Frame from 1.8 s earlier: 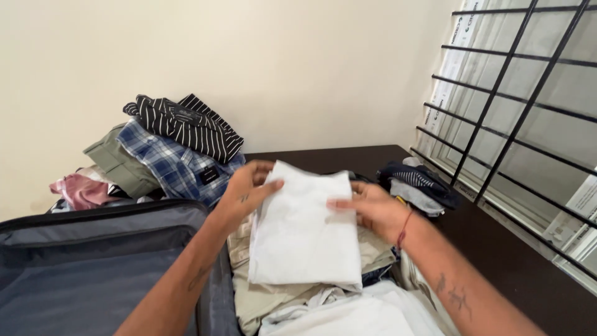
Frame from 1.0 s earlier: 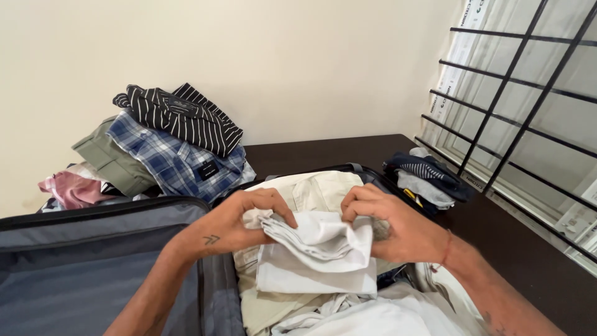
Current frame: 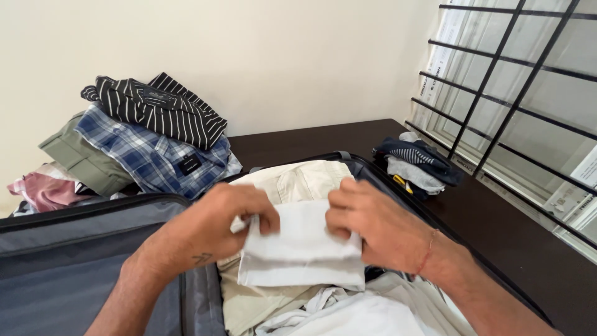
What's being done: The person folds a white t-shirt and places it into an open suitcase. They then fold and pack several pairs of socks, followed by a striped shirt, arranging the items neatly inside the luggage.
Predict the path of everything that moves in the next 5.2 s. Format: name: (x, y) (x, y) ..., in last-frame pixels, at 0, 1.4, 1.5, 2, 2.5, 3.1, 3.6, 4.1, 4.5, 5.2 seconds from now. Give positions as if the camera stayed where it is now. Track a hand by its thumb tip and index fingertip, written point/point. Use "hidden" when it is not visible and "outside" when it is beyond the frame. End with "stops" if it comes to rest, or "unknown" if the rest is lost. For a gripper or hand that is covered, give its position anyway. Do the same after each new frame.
white t-shirt: (302, 245) (306, 242) (304, 242) (427, 228) (491, 286) (485, 253) (480, 253) (477, 264) (471, 286) (469, 276)
left hand: (252, 229)/(275, 228) (289, 244)/(280, 205) (287, 235)/(278, 213) (409, 197)/(389, 183) (474, 237)/(487, 212) (507, 295)/(509, 276) (511, 313)/(508, 294) outside/(511, 321) (477, 317)/(457, 290) (459, 280)/(459, 260)
right hand: (352, 239)/(349, 239) (323, 231)/(330, 207) (329, 227)/(335, 219) (474, 222)/(460, 216) (527, 270)/(516, 261) outside/(531, 333) outside outside (489, 330)/(491, 272) (482, 318)/(457, 266)

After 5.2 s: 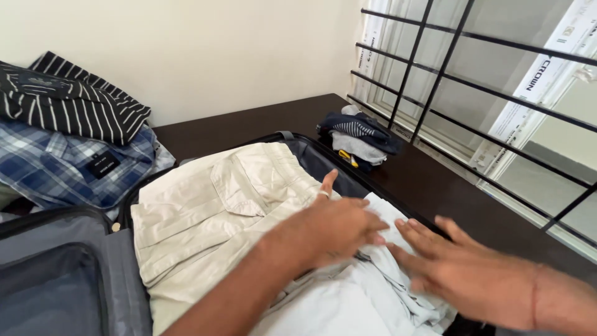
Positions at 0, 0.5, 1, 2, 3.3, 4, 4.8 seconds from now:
white t-shirt: (396, 238) (400, 210) stops
navy striped socks with red logo: (360, 130) (360, 130) (360, 121) (378, 106) (345, 130) (350, 131) (355, 122)
left hand: (383, 245)/(384, 226) (381, 234)/(363, 201) (381, 203)/(362, 182) (371, 181)/(358, 166) (351, 77)/(346, 83) (335, 82)/(350, 91) (337, 96)/(307, 94)
right hand: (406, 275)/(383, 232) (394, 243)/(377, 222) (368, 137)/(372, 115) (381, 103)/(391, 103) (344, 97)/(345, 86) (338, 102)/(348, 87) (388, 81)/(365, 86)

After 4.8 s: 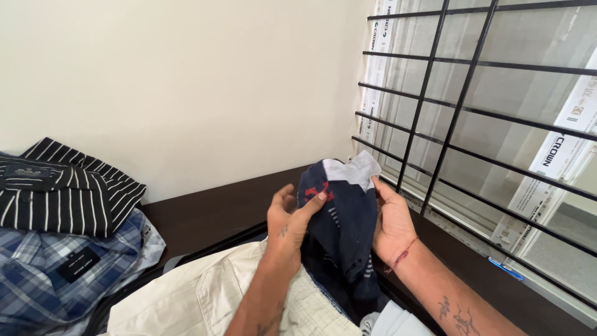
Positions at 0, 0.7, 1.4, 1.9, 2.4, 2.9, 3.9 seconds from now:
navy striped socks with red logo: (342, 219) (336, 220) (350, 213) (358, 216) (380, 213) (336, 275) (338, 307)
left hand: (321, 196)/(293, 187) (252, 179)/(261, 186) (310, 177)/(296, 157) (341, 174)/(352, 158) (348, 298)/(359, 260) (301, 226)/(293, 195) (299, 269)/(293, 262)
right hand: (374, 177)/(351, 181) (438, 167)/(420, 175) (376, 171)/(370, 196) (368, 163)/(356, 181) (396, 144)/(371, 148) (313, 227)/(311, 209) (340, 298)/(325, 290)

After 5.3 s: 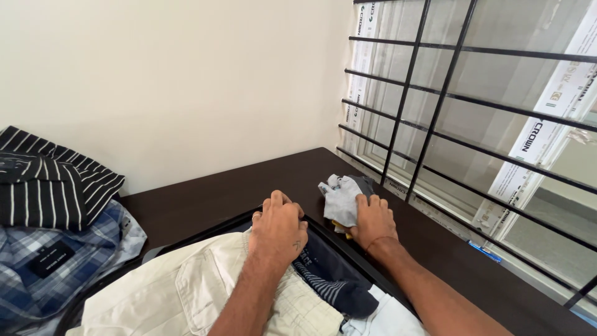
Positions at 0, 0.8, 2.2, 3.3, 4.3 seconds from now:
light grey socks: (343, 200) (347, 183) (318, 252) (307, 250) (302, 250)
left hand: (304, 227)/(301, 218) (297, 198)/(303, 198) (287, 216)/(278, 198) (288, 243)/(283, 237) (301, 256)/(284, 239)
right hand: (348, 230)/(359, 199) (360, 172)/(358, 160) (326, 266)/(331, 243) (332, 302)/(308, 261) (320, 318)/(297, 265)

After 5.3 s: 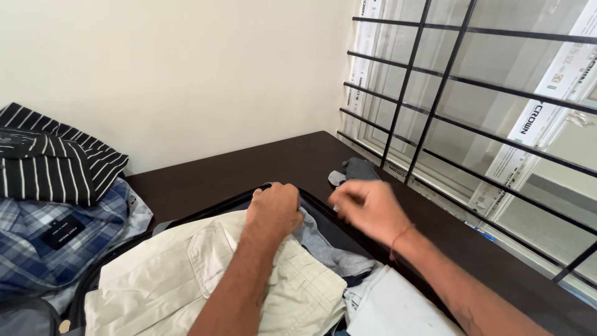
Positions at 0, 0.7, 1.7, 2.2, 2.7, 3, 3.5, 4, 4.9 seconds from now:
dark grey socks: (362, 171) (365, 170) (299, 136) (345, 169) (332, 161) (340, 180) (304, 153) (308, 168) (323, 177)
navy sock with pale grey toe: hidden (359, 185) (314, 159) (329, 144) (329, 137) (333, 140) (243, 145) (235, 163) (260, 142)
left hand: (297, 218)/(293, 210) (302, 205)/(294, 192) (263, 136)/(288, 140) (293, 150)/(264, 153) (279, 156)/(283, 153) (323, 169)/(306, 137) (272, 139)/(286, 138) (266, 143)/(264, 145) (309, 147)/(306, 136)
right hand: (333, 206)/(330, 207) (380, 184)/(386, 180) (346, 141)/(338, 132) (359, 134)/(354, 113) (365, 129)/(358, 122) (355, 126)/(350, 117) (329, 140)/(337, 126) (328, 165)/(325, 169) (348, 119)/(341, 125)

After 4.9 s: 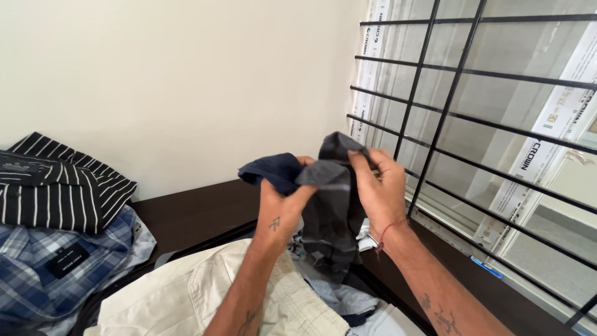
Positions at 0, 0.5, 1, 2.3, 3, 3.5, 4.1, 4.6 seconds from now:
dark grey socks: (331, 205) (326, 211) (352, 172) (322, 269) (331, 282) stops
navy sock with pale grey toe: (273, 173) (267, 177) (315, 201) (271, 223) (294, 191) (334, 181) (330, 251) (326, 189)
left hand: (317, 177)/(315, 167) (316, 171)/(311, 174) (316, 171)/(355, 215) (243, 179)/(255, 180) (271, 144)/(293, 131) (305, 220)/(304, 211) (287, 214)/(295, 207) (308, 236)/(320, 225)
right hand: (354, 152)/(347, 157) (329, 166)/(327, 166) (358, 143)/(351, 142) (376, 303)/(342, 290) (315, 182)/(297, 196) (361, 148)/(362, 148) (325, 255)/(333, 250) (338, 168)/(342, 167)

